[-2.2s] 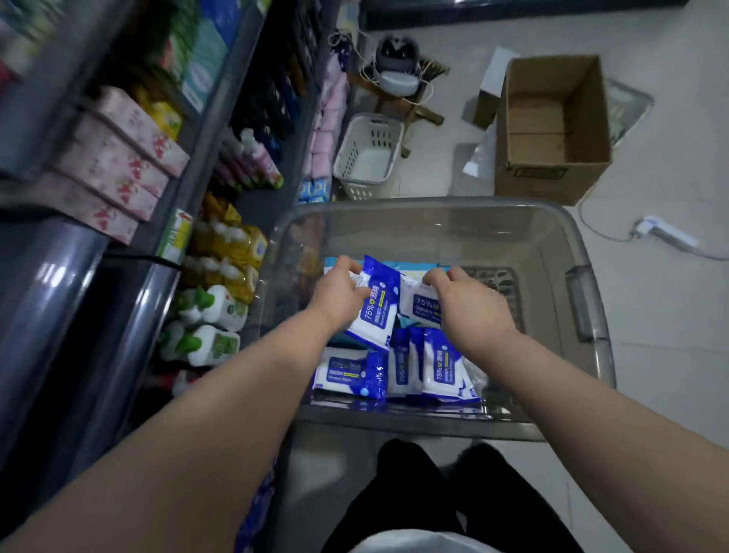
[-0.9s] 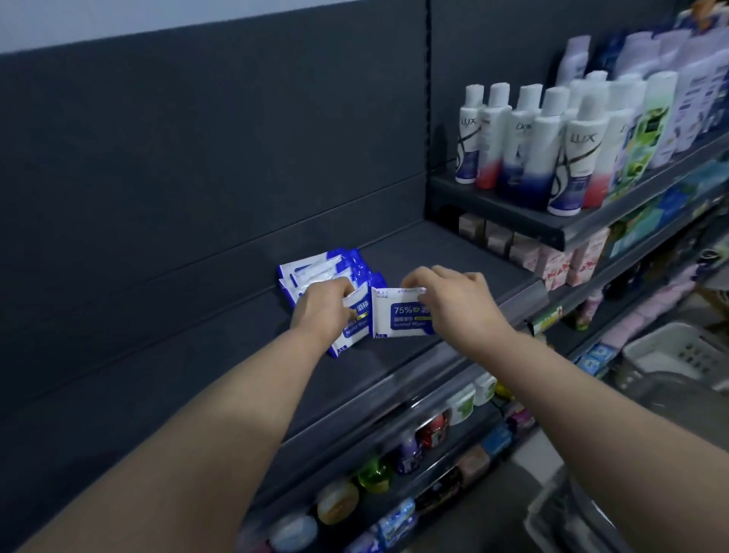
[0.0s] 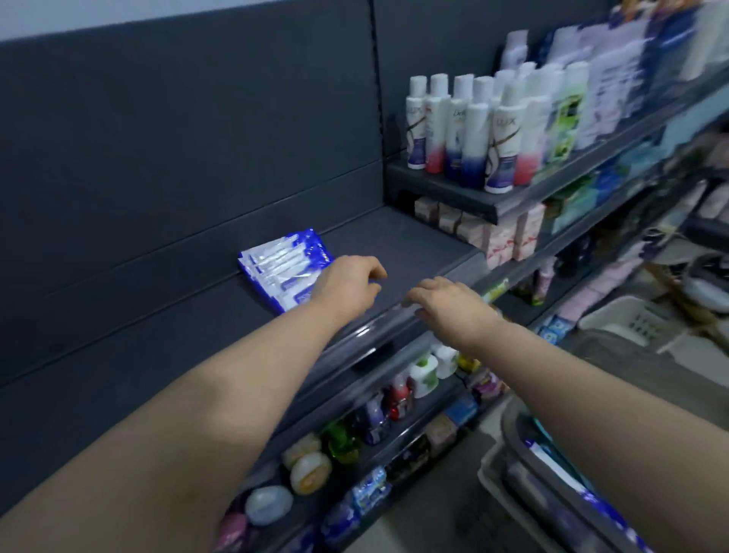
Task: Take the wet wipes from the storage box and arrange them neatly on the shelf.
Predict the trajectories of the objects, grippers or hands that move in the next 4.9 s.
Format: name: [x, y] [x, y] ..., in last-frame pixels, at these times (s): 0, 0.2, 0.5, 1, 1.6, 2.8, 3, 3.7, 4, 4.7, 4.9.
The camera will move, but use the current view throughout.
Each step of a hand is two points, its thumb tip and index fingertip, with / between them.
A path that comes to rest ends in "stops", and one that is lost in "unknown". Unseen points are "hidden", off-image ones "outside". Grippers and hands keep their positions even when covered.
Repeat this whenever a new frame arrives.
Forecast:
blue and white wet wipes pack: [575, 488] [575, 488] [575, 488] [575, 488] [591, 495] [598, 394] [526, 372] [337, 310] [307, 292] hidden hidden
blue and white wet wipes pack: outside outside outside outside outside [680, 413] [613, 383] [406, 291] [358, 282] [324, 314] hidden
left hand: [373, 284]/[382, 274] [491, 329]/[498, 319] [630, 422]/[635, 408] [622, 470]/[631, 469] [579, 476]/[589, 484] [575, 384]/[569, 364] [506, 361]/[494, 348] [336, 305]/[323, 281] [310, 295]/[306, 269] [310, 275]/[318, 266] [370, 290]/[383, 284]
right hand: [420, 306]/[403, 298] [564, 358]/[542, 343] [720, 457]/[695, 434] outside/[726, 530] outside/[662, 551] [697, 432]/[692, 405] [627, 385]/[619, 361] [424, 288]/[407, 266] [383, 275]/[363, 262] [345, 291]/[333, 284] [425, 314]/[406, 301]

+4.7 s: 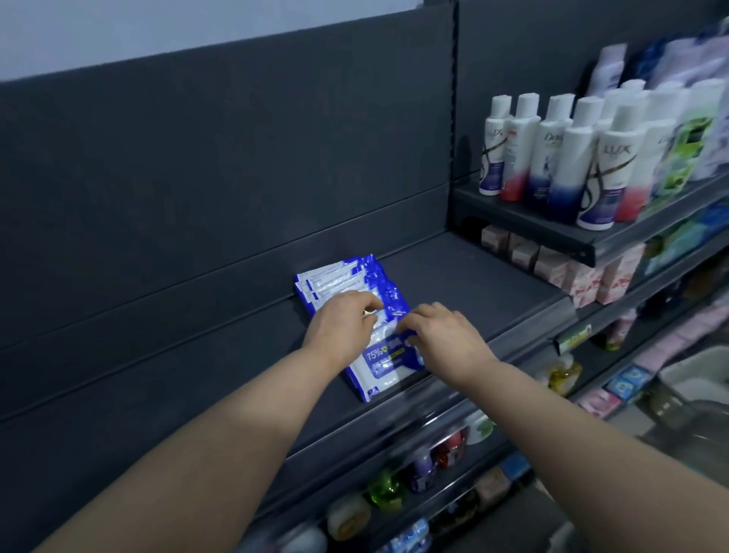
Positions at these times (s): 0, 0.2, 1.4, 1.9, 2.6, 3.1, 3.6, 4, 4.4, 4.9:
blue and white wet wipes pack: hidden hidden outside outside outside outside outside [619, 458] [351, 422] [222, 351]
blue and white wet wipes pack: hidden hidden outside outside outside outside outside outside [503, 478] [235, 371]
left hand: [371, 312]/[379, 302] [439, 336]/[454, 330] outside outside outside outside outside [616, 452]/[621, 440] [315, 425]/[329, 404] [196, 341]/[215, 335]
right hand: [408, 333]/[394, 323] [503, 370]/[479, 351] outside outside outside outside outside outside [536, 436]/[515, 402] [274, 343]/[256, 332]

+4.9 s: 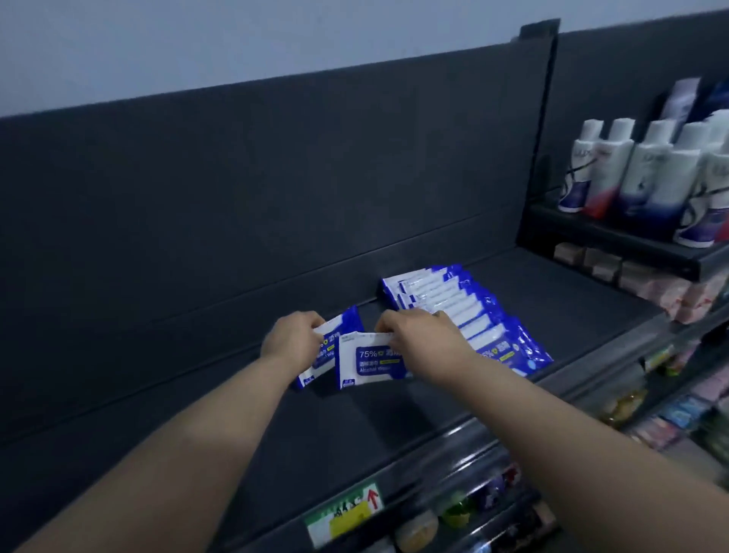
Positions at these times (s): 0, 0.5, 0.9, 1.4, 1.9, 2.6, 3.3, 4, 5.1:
blue and white wet wipes pack: [328, 345] [326, 327] [325, 332] hidden hidden hidden hidden hidden hidden
blue and white wet wipes pack: [376, 359] [351, 354] [335, 340] [332, 334] stops
left hand: [313, 333]/[327, 329] [305, 314]/[320, 300] [294, 317]/[311, 308] [453, 313]/[471, 307] outside outside outside outside outside
right hand: [399, 337]/[380, 326] [357, 325]/[341, 318] [347, 317]/[335, 307] [509, 341]/[494, 327] outside outside outside outside outside

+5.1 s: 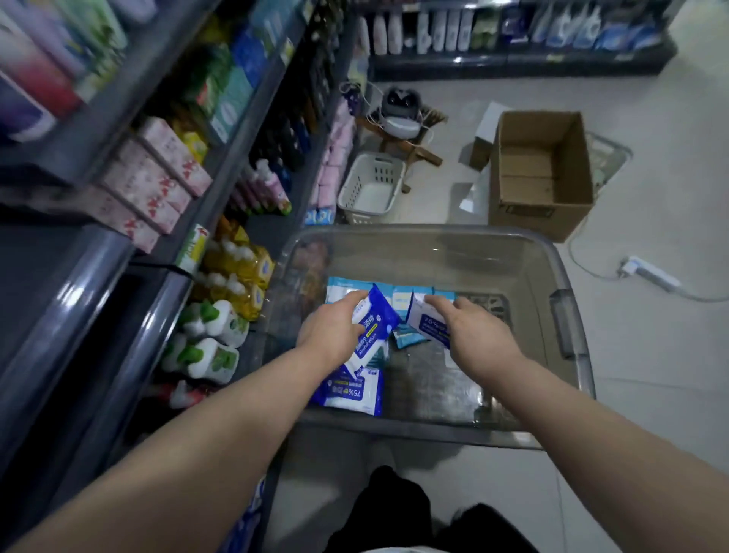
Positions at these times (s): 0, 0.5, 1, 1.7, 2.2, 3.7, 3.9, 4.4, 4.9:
blue and white wet wipes pack: [367, 328] [227, 435] outside outside outside hidden hidden hidden hidden
blue and white wet wipes pack: [431, 322] [306, 395] outside outside outside hidden hidden hidden hidden
blue and white wet wipes pack: hidden hidden hidden hidden hidden hidden hidden [385, 384] [406, 372]
left hand: [362, 322]/[364, 286] [201, 434]/[186, 393] outside outside outside [335, 355]/[346, 347] [328, 358]/[340, 356] [327, 363]/[338, 363] [345, 371]/[351, 371]
right hand: [453, 330]/[429, 289] [331, 387]/[288, 346] outside outside outside [407, 357]/[399, 350] [393, 362]/[380, 357] [412, 373]/[399, 363] [436, 374]/[431, 360]

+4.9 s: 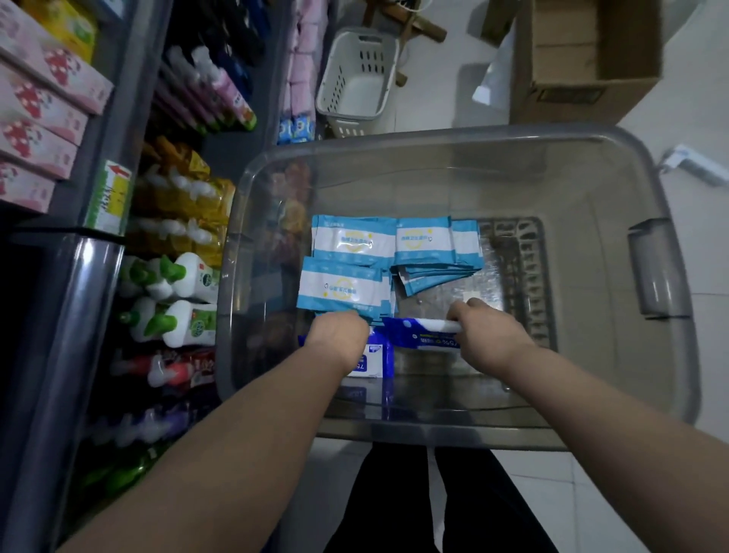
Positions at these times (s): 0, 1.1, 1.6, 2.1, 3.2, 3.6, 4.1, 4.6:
blue and white wet wipes pack: [355, 342] [33, 468] hidden hidden outside outside outside outside
blue and white wet wipes pack: [421, 333] [217, 371] outside outside outside outside outside hidden
left hand: [344, 336]/[353, 334] outside unknown
right hand: [460, 334]/[451, 315] [181, 327]/[168, 317] unknown

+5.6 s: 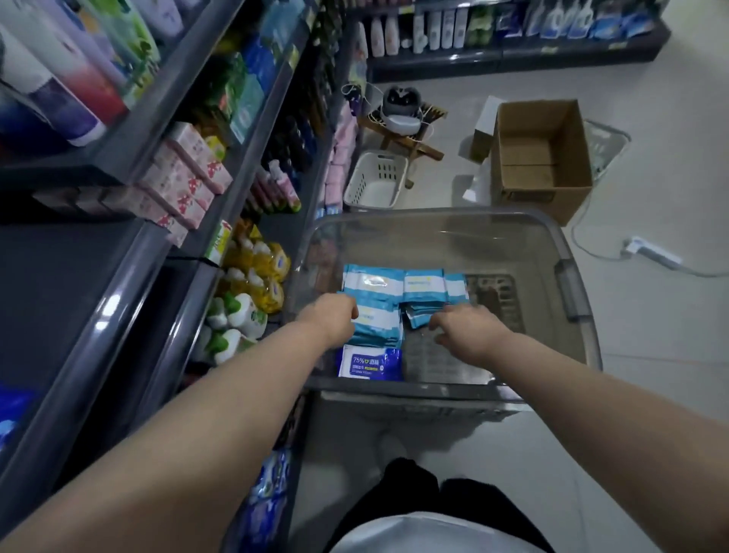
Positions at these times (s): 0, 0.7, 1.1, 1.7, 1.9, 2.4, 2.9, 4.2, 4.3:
blue and white wet wipes pack: [371, 363] [370, 369] [403, 372] [448, 372] [461, 355] [482, 292] [488, 300] [239, 373] [134, 441]
blue and white wet wipes pack: hidden hidden hidden [410, 364] [430, 361] [467, 328] [473, 337] [186, 422] [83, 492]
left hand: [351, 323]/[354, 314] [351, 371]/[348, 368] [385, 382]/[391, 379] [404, 339]/[412, 339] [408, 332]/[418, 333] [448, 334]/[453, 320] [444, 339]/[454, 319] [152, 437]/[146, 389] [36, 527]/[21, 467]
right hand: [437, 331]/[431, 322] [401, 357]/[403, 349] [427, 355]/[429, 353] [455, 350]/[448, 348] [480, 335]/[473, 331] [495, 305]/[494, 289] [497, 317]/[501, 289] [271, 361]/[201, 319] [192, 402]/[84, 378]

